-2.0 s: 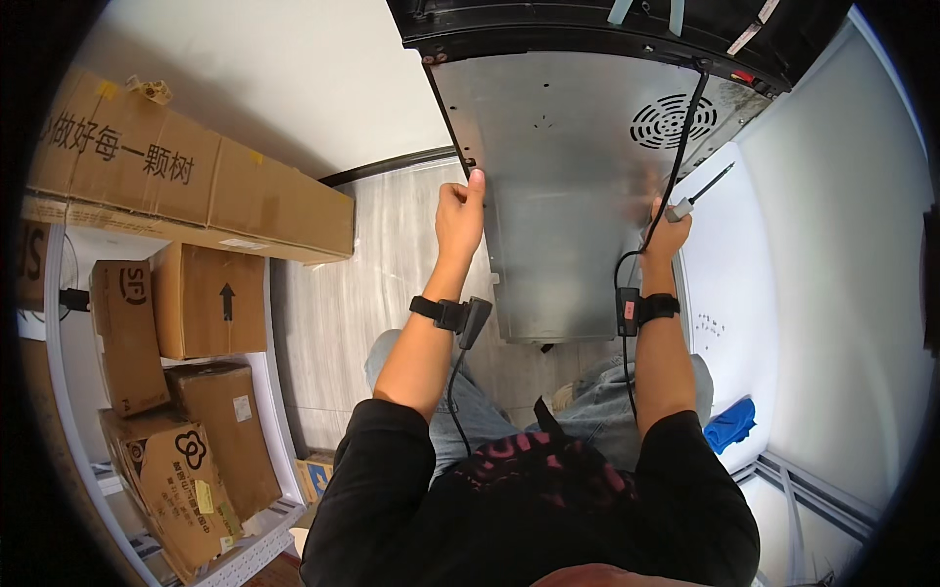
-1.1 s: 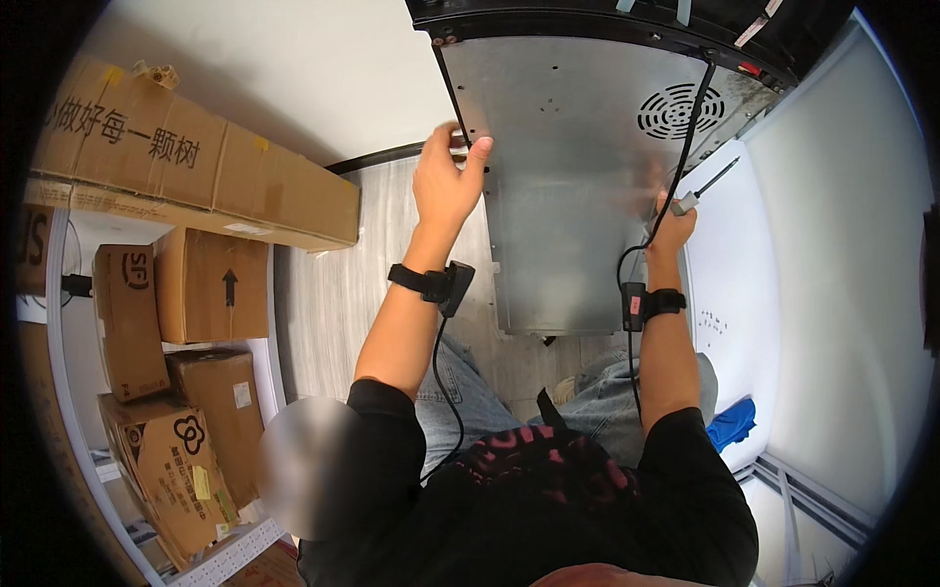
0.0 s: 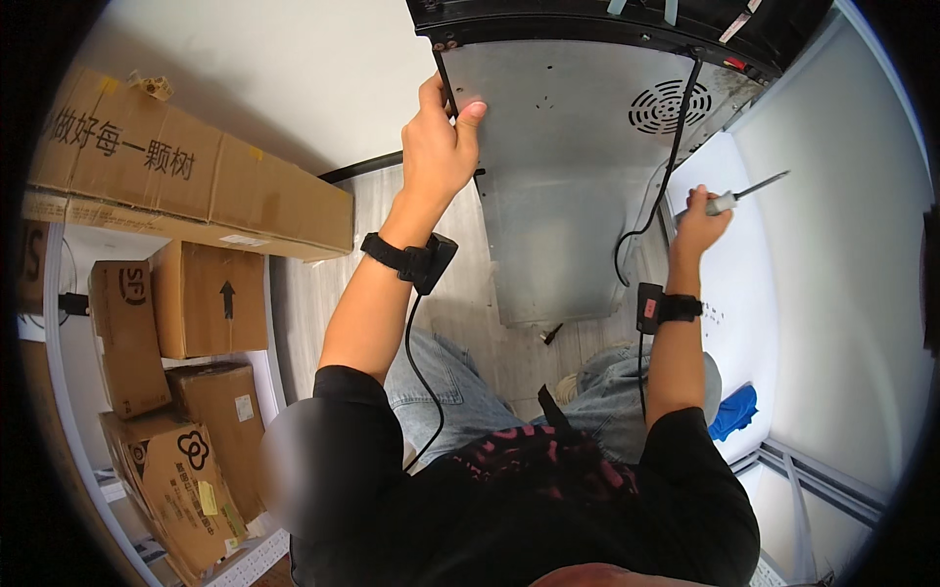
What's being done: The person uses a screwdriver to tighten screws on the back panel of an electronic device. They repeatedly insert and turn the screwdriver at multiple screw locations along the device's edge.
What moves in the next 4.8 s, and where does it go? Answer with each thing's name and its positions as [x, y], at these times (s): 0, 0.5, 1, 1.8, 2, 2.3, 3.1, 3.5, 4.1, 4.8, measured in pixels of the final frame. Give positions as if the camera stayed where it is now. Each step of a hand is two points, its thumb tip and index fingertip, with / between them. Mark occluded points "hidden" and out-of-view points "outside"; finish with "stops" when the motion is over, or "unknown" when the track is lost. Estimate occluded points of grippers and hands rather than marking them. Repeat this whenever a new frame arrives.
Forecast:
gray and white screwdriver: [723, 203] [592, 238] [515, 238] [494, 230] [497, 226] [497, 223] [510, 215] [506, 207] [506, 200] [506, 208]
small metal screw: [787, 172] [598, 93] [485, 110] [467, 101] [467, 92] [462, 92] [461, 92] [436, 98] [441, 99] [451, 96]
left hand: [487, 100]/[448, 77] [489, 100]/[456, 83] [482, 105]/[452, 75] [470, 107]/[450, 73] [472, 106]/[451, 74] [483, 103]/[457, 81] stops
right hand: [703, 186]/[710, 194] [579, 266]/[576, 243] [517, 261]/[502, 245] [499, 249]/[477, 238] [500, 248]/[479, 236] [502, 249]/[482, 234] [507, 277]/[537, 223] [536, 291]/[529, 273] [515, 299]/[550, 276] [495, 307]/[550, 291]

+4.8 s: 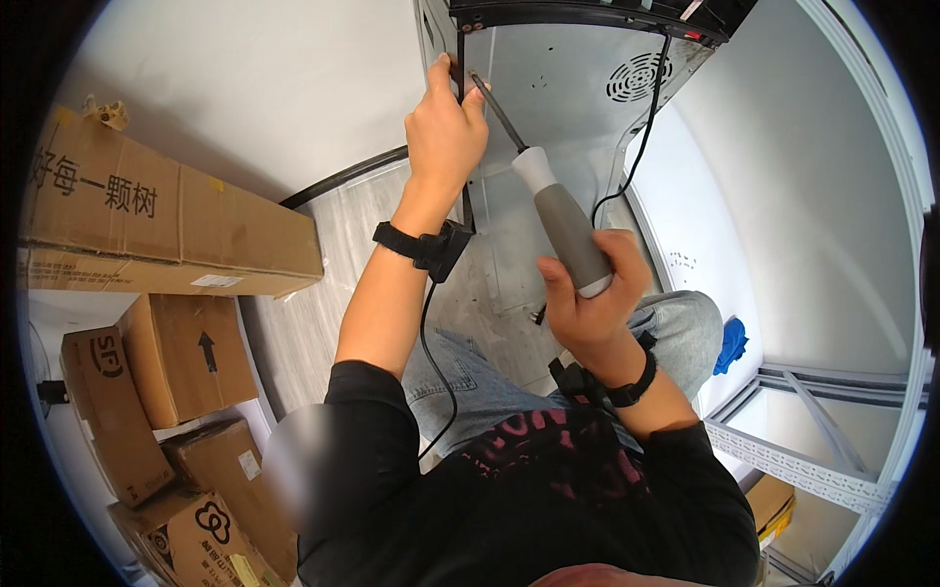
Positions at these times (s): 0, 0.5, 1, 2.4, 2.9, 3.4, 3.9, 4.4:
gray and white screwdriver: [536, 172] [533, 175] [533, 176] [519, 175] [517, 173] [513, 171] [509, 175] [520, 169]
left hand: [475, 85]/[446, 63] [475, 88]/[446, 65] [465, 95]/[465, 102] [494, 119]/[514, 146] [491, 117]/[514, 141] [491, 116]/[515, 135] [487, 119]/[506, 135] [499, 111]/[512, 135]
right hand: [539, 266]/[592, 236] [547, 258]/[601, 226] [549, 243]/[581, 225] [533, 234]/[555, 206] [514, 252]/[551, 202] [518, 256]/[551, 202] [511, 256]/[550, 212] [523, 250]/[558, 206]

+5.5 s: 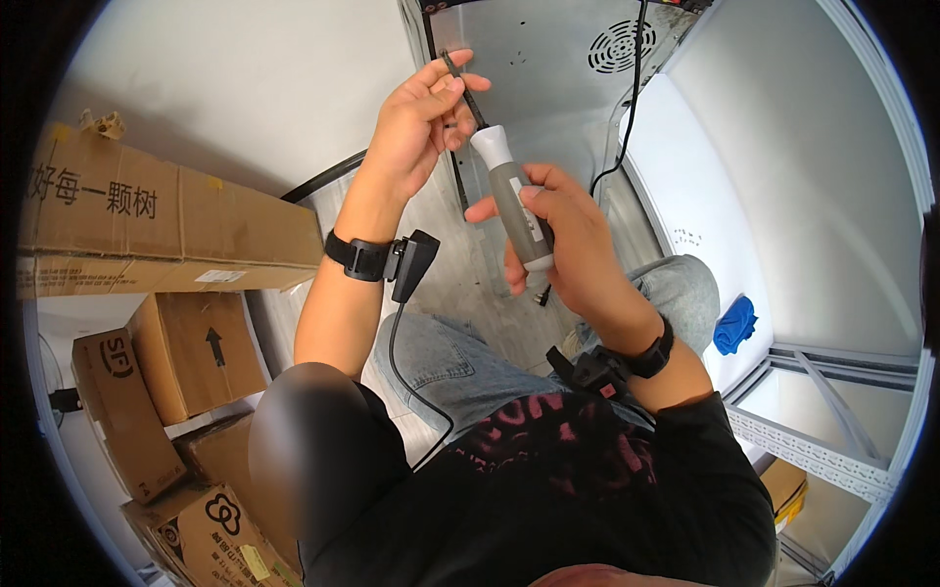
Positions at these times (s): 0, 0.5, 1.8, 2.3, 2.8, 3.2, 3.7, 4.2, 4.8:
gray and white screwdriver: [493, 150] [498, 149] [742, 201] [716, 247] [677, 232] [661, 219] [686, 175] [707, 170] [684, 185]
small metal screw: hidden hidden hidden [659, 242] [637, 199] [614, 192] [628, 149] [628, 125] [635, 112]
left hand: [460, 78]/[476, 60] [459, 78]/[467, 58] [669, 223]/[667, 219] [659, 246]/[657, 238] [631, 198]/[635, 201] [607, 189]/[614, 192] [622, 143]/[629, 150] [623, 115]/[630, 124] [631, 111]/[638, 113]
right hand: [515, 197]/[509, 181] [528, 191]/[502, 199] [747, 224]/[748, 216] [718, 266]/[720, 257] [691, 250]/[689, 236] [677, 234]/[674, 217] [703, 194]/[704, 176] [719, 197]/[723, 175] [691, 221]/[701, 201]

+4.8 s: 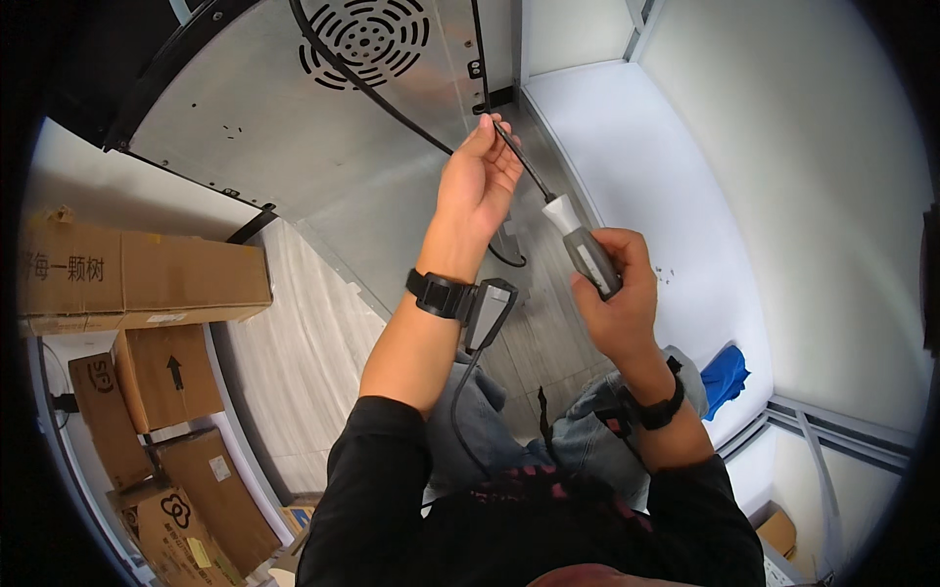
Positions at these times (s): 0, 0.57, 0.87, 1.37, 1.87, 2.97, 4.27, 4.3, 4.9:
gray and white screwdriver: [562, 216] [529, 199] [525, 196] [520, 192] [512, 194] [518, 185] [513, 184] stops
small metal screw: [491, 117] [479, 105] stops
left hand: [482, 117]/[498, 117] [469, 106]/[479, 105] [467, 103]/[477, 102] [466, 105]/[474, 105] [473, 111]/[494, 114] [494, 124]/[506, 151] [511, 134]/[512, 160] [511, 133]/[514, 158] [495, 141]/[513, 168]
right hand: [577, 272]/[597, 238] [535, 259]/[555, 226] [533, 255]/[553, 224] [529, 247]/[545, 221] [535, 239]/[538, 220] [546, 227]/[534, 235] [534, 238]/[532, 232] [534, 239]/[530, 234] [519, 247]/[541, 225]

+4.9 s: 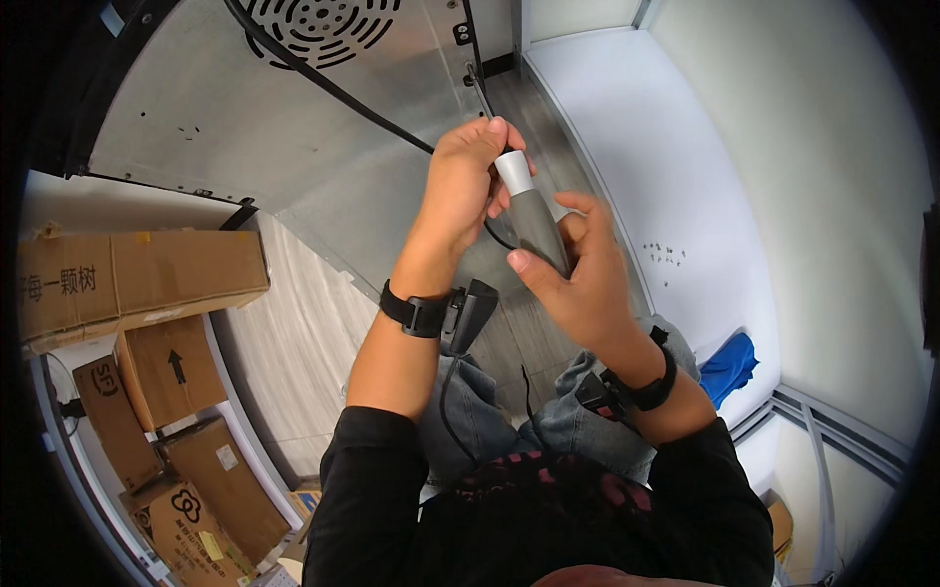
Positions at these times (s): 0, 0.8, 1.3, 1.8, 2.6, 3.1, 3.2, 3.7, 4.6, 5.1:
gray and white screwdriver: [514, 173] [514, 171] [518, 171] [515, 171] [513, 168] [513, 164] [516, 164] [515, 167] [759, 165] [692, 243]
left hand: [497, 115]/[519, 147] [497, 112]/[515, 141] [501, 121]/[520, 143] [495, 126]/[517, 142] [502, 120]/[521, 135] [485, 114]/[518, 113] [486, 114]/[517, 110] [495, 111]/[500, 120] [650, 227]/[650, 221] [628, 248]/[628, 240]
right hand: [526, 243]/[552, 214] [542, 223]/[545, 215] [521, 244]/[560, 205] [522, 239]/[554, 210] [520, 247]/[533, 223] [572, 215]/[512, 249] [575, 216]/[515, 253] [562, 220]/[521, 249] [770, 203]/[758, 200] [696, 271]/[694, 264]

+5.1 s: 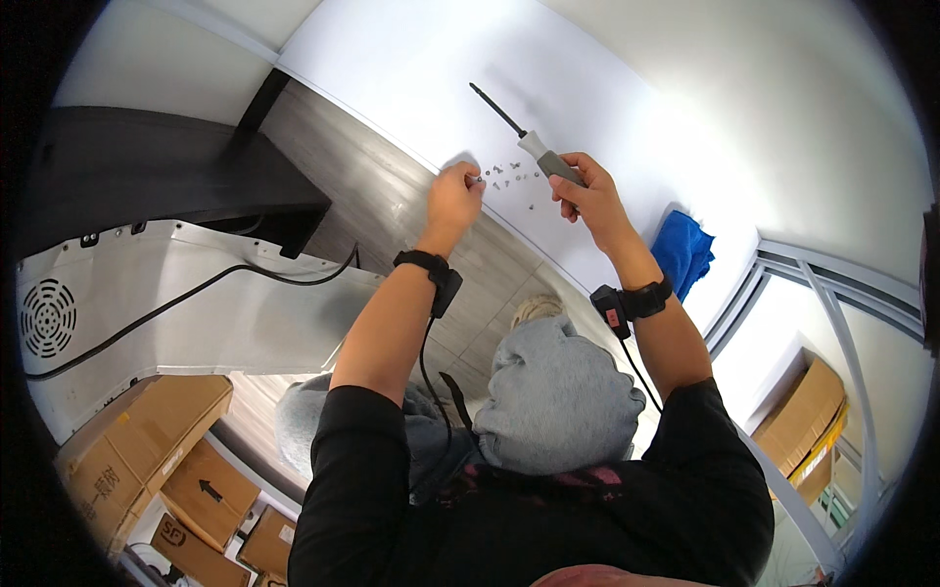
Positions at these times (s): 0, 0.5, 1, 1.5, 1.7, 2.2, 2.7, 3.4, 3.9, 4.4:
gray and white screwdriver: [533, 145] [495, 174] [411, 198] [236, 380] [196, 455] [178, 458] [169, 462] [165, 454] [160, 454] [158, 461]
small metal screw: [477, 179] [404, 160] [302, 241] [181, 400] [157, 437] [117, 393] [111, 380] [103, 419] [102, 427] [103, 438]
left hand: [479, 183]/[474, 174] [397, 167]/[405, 165] [292, 248]/[300, 241] [177, 405]/[177, 398] [155, 442]/[154, 436] [119, 399]/[120, 391] [115, 390]/[115, 378] [119, 401]/[121, 391] [117, 404]/[133, 410] [119, 412]/[133, 424]
right hand: [551, 178]/[552, 167] [527, 197]/[523, 175] [454, 208]/[431, 179] [294, 398]/[241, 356] [236, 483]/[203, 449] [211, 498]/[213, 471] [196, 501]/[206, 482] [192, 503]/[192, 472] [190, 501]/[179, 470] [183, 507]/[180, 474]

